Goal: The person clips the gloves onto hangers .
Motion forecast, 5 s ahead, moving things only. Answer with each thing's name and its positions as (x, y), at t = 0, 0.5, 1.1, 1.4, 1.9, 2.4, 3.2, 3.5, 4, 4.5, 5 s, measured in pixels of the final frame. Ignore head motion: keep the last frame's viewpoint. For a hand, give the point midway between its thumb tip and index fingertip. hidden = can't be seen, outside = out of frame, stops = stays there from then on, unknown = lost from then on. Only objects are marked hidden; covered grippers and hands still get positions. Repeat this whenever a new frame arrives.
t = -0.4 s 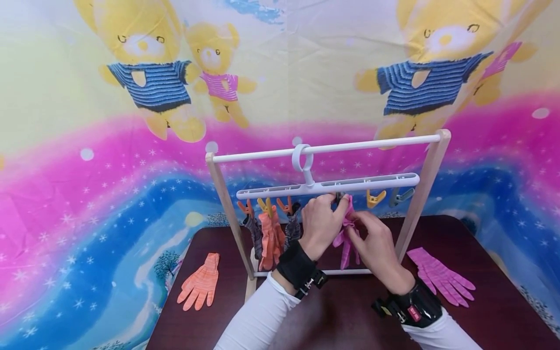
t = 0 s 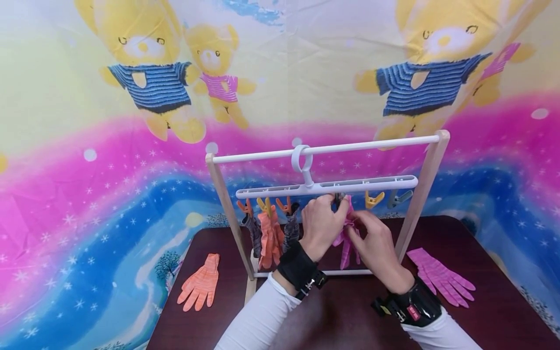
pink knit glove: (347, 231) (347, 231) (346, 232) (347, 231) (346, 228) (340, 226) (335, 225) (332, 230) stops
left hand: (345, 207) (348, 208) (350, 204) (350, 202) (349, 206) (348, 214) (337, 224) (334, 230) (329, 240) (327, 247) (324, 257)
right hand: (349, 221) (349, 222) (349, 222) (349, 222) (350, 222) (349, 224) (349, 235) (351, 240) (350, 248) (349, 255) (348, 262)

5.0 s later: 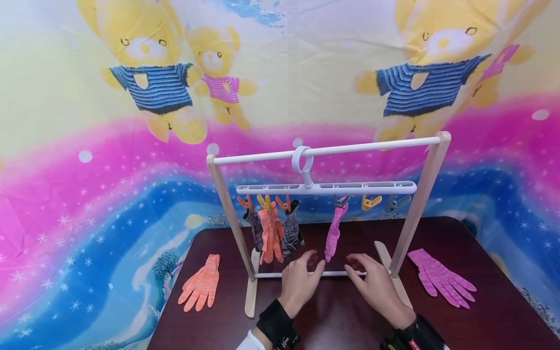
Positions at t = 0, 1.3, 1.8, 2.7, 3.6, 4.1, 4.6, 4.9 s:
left hand: (324, 257) (309, 286) (301, 287) (282, 284) (264, 286) (250, 286) (235, 284) (229, 282)
right hand: (349, 263) (351, 281) (346, 283) (323, 285) (300, 290) (290, 293) (283, 295) (281, 297)

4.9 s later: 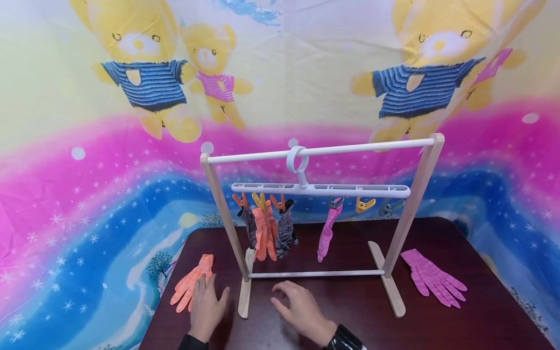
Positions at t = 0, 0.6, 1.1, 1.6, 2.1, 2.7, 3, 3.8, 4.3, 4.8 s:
orange knit glove: (195, 281) (195, 281) (195, 281) (199, 288) (203, 290) (204, 283) (201, 281) (206, 278) (214, 276) (229, 275)
left hand: (223, 282) (212, 278) (213, 289) (204, 293) (202, 299) (204, 291) (202, 288) (206, 286) (213, 287) (227, 287)
right hand: (275, 297) (271, 299) (271, 299) (272, 300) (271, 298) (269, 290) (268, 287) (270, 278) (276, 274) (284, 271)

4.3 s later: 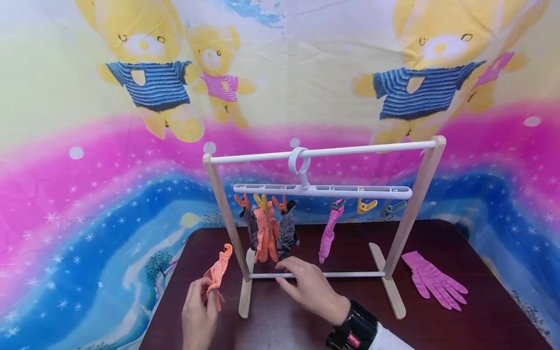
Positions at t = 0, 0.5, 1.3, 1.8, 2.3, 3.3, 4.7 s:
orange knit glove: (216, 276) (231, 276) (256, 277) (266, 276) (284, 277) (319, 280) (338, 273)
left hand: (215, 287) (229, 287) (254, 290) (265, 290) (282, 291) (316, 294) (339, 285)
right hand: (278, 274) (286, 271) (300, 264) (309, 259) (320, 255) (349, 236) (364, 206)

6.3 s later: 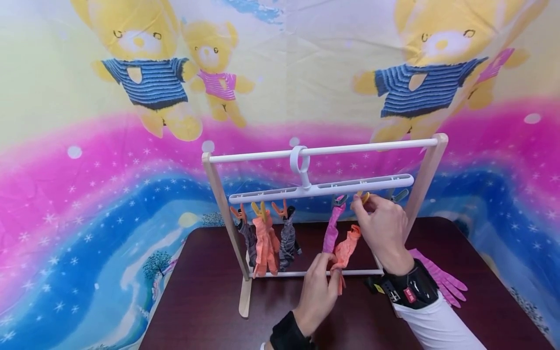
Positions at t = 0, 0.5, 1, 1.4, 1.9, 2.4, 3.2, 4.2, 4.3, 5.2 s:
orange knit glove: (344, 253) (343, 245) (344, 239) (345, 235) (346, 235) (347, 235) (347, 238) stops
left hand: (343, 266) (343, 255) (344, 250) (346, 245) (348, 245) (349, 246) (350, 251) (346, 259) (345, 259) (339, 270)
right hand: (361, 205) (359, 205) (361, 206) (361, 206) (361, 204) (363, 204) (361, 202) (360, 208) (360, 210) (362, 233)

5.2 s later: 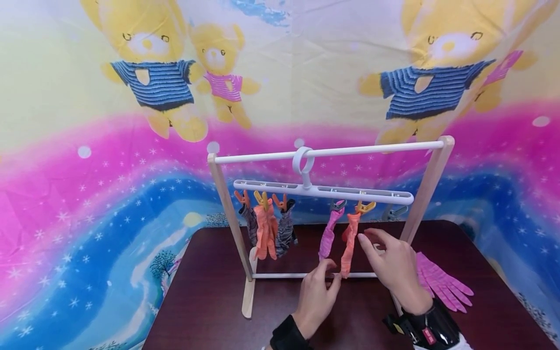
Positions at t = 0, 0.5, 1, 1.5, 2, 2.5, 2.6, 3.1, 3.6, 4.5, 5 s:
left hand: (343, 272) (335, 277) (327, 280) (323, 284) (327, 288) (334, 296) (336, 297) unknown
right hand: (366, 235) (368, 250) (370, 258) (368, 271) (369, 278) (379, 281) (381, 281) (388, 284) (399, 283) (425, 283) (432, 276)

